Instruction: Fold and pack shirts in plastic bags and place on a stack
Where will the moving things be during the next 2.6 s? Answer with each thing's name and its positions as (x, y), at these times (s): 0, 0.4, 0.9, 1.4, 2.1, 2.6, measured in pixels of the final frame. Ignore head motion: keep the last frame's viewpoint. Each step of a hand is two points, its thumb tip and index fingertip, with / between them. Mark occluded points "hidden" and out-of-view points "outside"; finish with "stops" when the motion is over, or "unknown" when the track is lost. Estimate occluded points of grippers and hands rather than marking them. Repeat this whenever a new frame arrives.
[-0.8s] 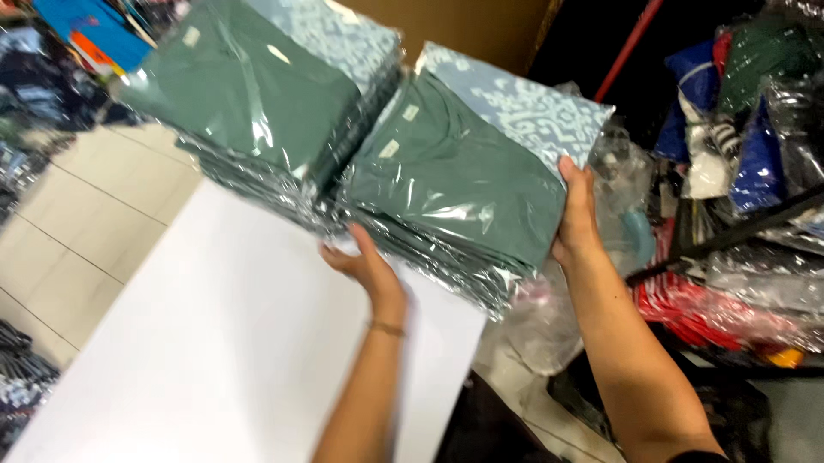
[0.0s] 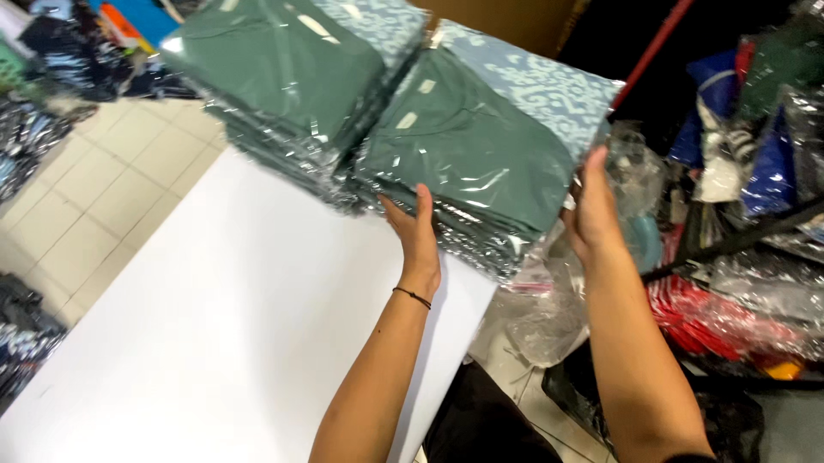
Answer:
left hand: (426, 180)/(384, 199) (382, 297)/(361, 274) outside outside outside outside
right hand: (591, 145)/(580, 143) (521, 302)/(516, 289) (491, 302)/(493, 293) outside outside outside

